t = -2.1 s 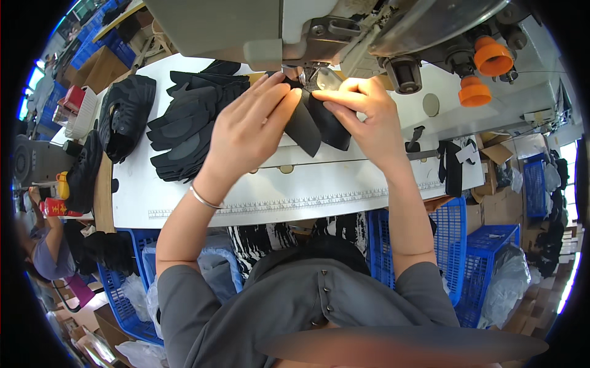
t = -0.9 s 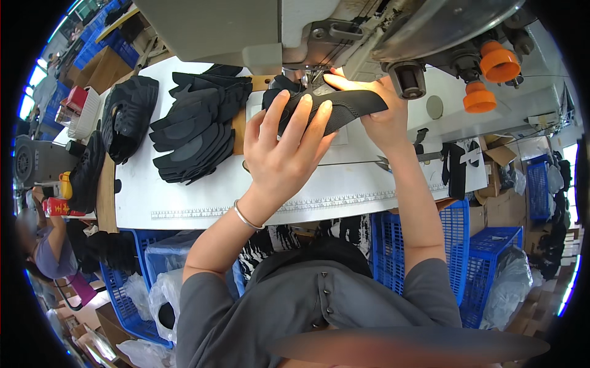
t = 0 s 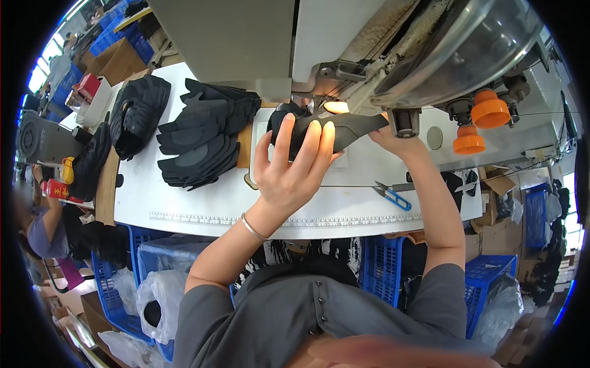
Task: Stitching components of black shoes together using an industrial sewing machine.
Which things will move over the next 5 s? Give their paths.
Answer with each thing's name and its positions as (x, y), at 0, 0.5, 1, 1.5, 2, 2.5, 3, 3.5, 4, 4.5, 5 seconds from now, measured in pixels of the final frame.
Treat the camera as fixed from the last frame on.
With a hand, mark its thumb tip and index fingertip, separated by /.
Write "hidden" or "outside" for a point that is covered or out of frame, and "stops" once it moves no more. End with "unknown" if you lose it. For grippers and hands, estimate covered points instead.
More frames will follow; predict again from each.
black shoe upper: (330, 129) (330, 127) (331, 127) (328, 129) (328, 129) (327, 133) (324, 136) (316, 139) (316, 140) (317, 145) (322, 149)
left hand: (335, 150)/(324, 129) (342, 149)/(328, 129) (336, 146)/(321, 124) (316, 144)/(315, 129) (308, 143)/(314, 124) (304, 141)/(313, 122) (299, 143)/(312, 121) (288, 134)/(307, 119) (292, 136)/(306, 121) (293, 132)/(305, 118) (296, 129)/(305, 119)
right hand: (361, 122)/(371, 124) (370, 114)/(376, 115) (369, 121)/(374, 110) (365, 135)/(375, 131) (351, 146)/(332, 114) (344, 157)/(337, 126) (333, 162)/(332, 130) (312, 161)/(326, 131) (321, 157)/(327, 120) (323, 160)/(323, 133) (324, 171)/(321, 148)

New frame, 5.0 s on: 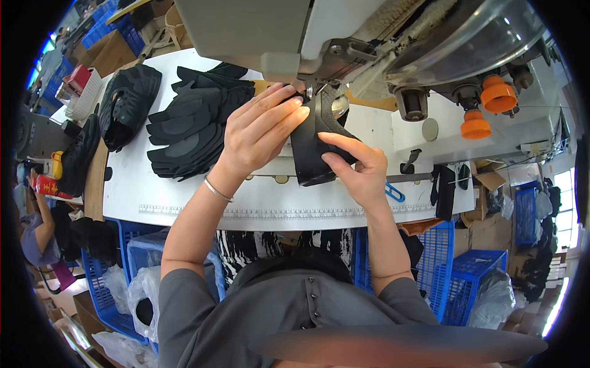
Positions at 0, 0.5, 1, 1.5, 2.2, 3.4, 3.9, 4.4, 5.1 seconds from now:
black shoe upper: (317, 137) (318, 138) (320, 137) (324, 134) (325, 119) (323, 102) (327, 98) (314, 90) (183, 163)
left hand: (292, 117)/(301, 106) (288, 114)/(302, 107) (285, 120)/(298, 106) (280, 117)/(294, 105) (278, 112)/(290, 96) (283, 115)/(296, 104) (288, 114)/(297, 101) (266, 98)/(283, 101) (208, 177)/(201, 150)
right hand: (319, 160)/(317, 136) (323, 149)/(319, 127) (326, 139)/(320, 120) (327, 126)/(321, 115) (309, 157)/(308, 121) (352, 125)/(328, 100) (357, 108)/(333, 84) (358, 110)/(338, 90) (220, 123)/(224, 93)

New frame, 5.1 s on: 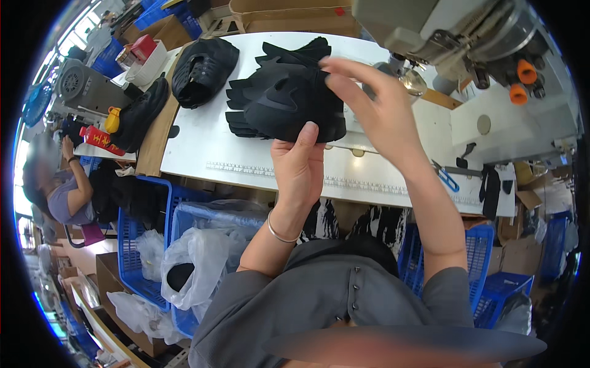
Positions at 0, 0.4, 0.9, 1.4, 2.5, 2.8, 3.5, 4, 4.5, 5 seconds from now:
black shoe upper: (295, 106) (314, 121) (321, 135) (324, 142) (199, 68) (205, 65) (203, 71) stops
black shoe upper: hidden hidden hidden hidden (451, 247) (446, 260) (456, 234) (467, 193) (404, 103) (410, 108)
black curved fabric panel: hidden hidden hidden hidden hidden hidden (291, 98) (309, 79) (364, 109) (366, 97)
left hand: (308, 127)/(304, 104) (303, 142)/(314, 119) (310, 152)/(320, 125) (306, 159)/(316, 147) (183, 101)/(185, 92) (198, 106)/(193, 85) (292, 112)/(289, 106) (331, 87)/(320, 70) (371, 111)/(381, 93) (370, 113)/(388, 97)
right hand: (340, 76)/(340, 56) (315, 83)/(322, 96) (331, 95)/(330, 98) (332, 117)/(347, 118) (443, 255)/(443, 250) (430, 252)/(440, 237) (446, 237)/(447, 236) (467, 160)/(471, 153) (402, 119)/(399, 101) (404, 118)/(401, 101)

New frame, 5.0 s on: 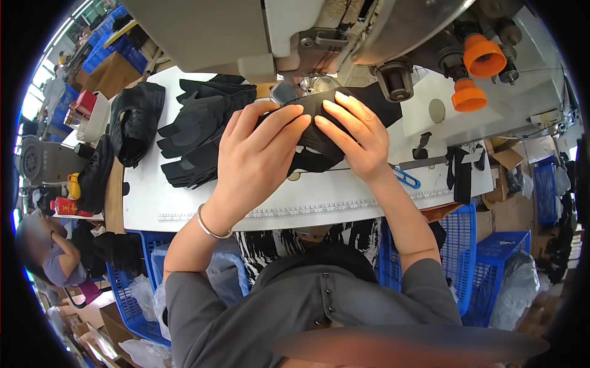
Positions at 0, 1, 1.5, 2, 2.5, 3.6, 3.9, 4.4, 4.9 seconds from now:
black shoe upper: (332, 121) (329, 120) (328, 118) (326, 117) (329, 111) (325, 110) (322, 112) (327, 118) (329, 118)
black curved fabric panel: (275, 124) (282, 114) (282, 113) (279, 109) (278, 114) (287, 110) (287, 108) (290, 119) (276, 155)
left hand: (285, 140)/(299, 119) (285, 121)/(294, 107) (285, 119)/(296, 106) (289, 119)/(298, 105) (287, 115)/(292, 103) (296, 112)/(298, 107) (300, 112)/(300, 106) (303, 122)/(299, 107) (280, 128)/(302, 104)
right hand: (329, 132)/(320, 115) (326, 129)/(318, 110) (326, 129)/(317, 109) (329, 124)/(319, 105) (322, 136)/(314, 119) (336, 123)/(323, 106) (339, 115)/(329, 102) (348, 104)/(328, 87) (323, 150)/(326, 109)

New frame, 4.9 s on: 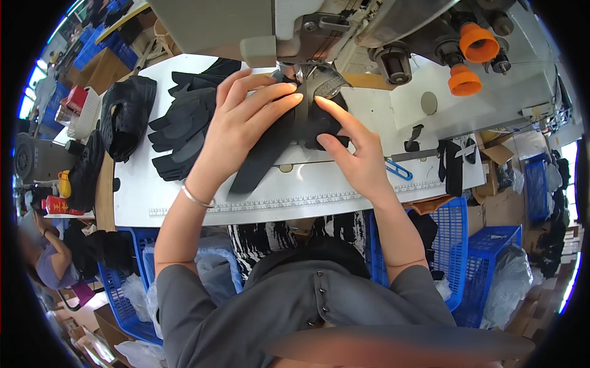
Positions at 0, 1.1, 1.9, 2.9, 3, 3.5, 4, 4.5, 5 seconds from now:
black shoe upper: (323, 109) (322, 111) (321, 103) (316, 102) (317, 103) (313, 100) stops
black curved fabric panel: (270, 145) (284, 152) (285, 141) (285, 106) (284, 106) (285, 106) (287, 104) (288, 101) (277, 93)
left hand: (274, 118)/(297, 94) (289, 134)/(300, 118) (287, 118)/(300, 102) (301, 130)/(310, 103) (303, 129)/(309, 102) (305, 126)/(311, 102) (304, 126)/(309, 105) (308, 120)/(312, 94) (300, 116)/(307, 94)
right hand: (317, 140)/(320, 99) (320, 145)/(325, 105) (321, 125)/(327, 90) (318, 123)/(326, 88) (318, 123)/(323, 93) (320, 125)/(322, 97) (320, 124)/(324, 95) (326, 112)/(327, 84) (321, 111)/(326, 82)

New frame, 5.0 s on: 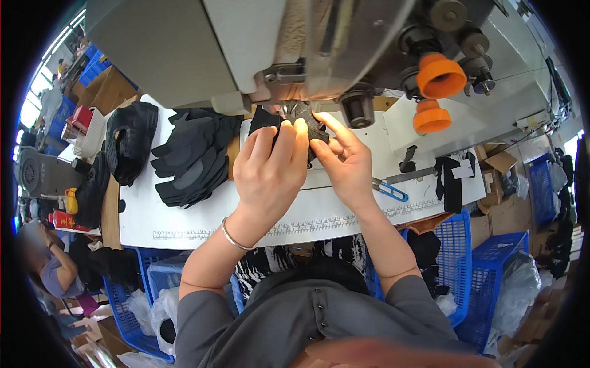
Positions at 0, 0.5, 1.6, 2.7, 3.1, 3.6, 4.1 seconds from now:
black shoe upper: (304, 127) (304, 122) (312, 121) (311, 138) (315, 141) (314, 141) (307, 151)
black curved fabric panel: (266, 127) (257, 149) (247, 141) (265, 119) stops
left hand: (289, 148)/(295, 127) (310, 145)/(300, 136) (292, 143)/(293, 127) (273, 144)/(283, 127) (281, 150)/(290, 130) (280, 147)/(287, 129) (276, 146)/(280, 129)
right hand: (311, 141)/(315, 110) (343, 126)/(342, 113) (346, 111)/(359, 114) (342, 121)/(308, 109) (342, 128)/(308, 115) (346, 136)/(312, 118) (341, 150)/(309, 127)

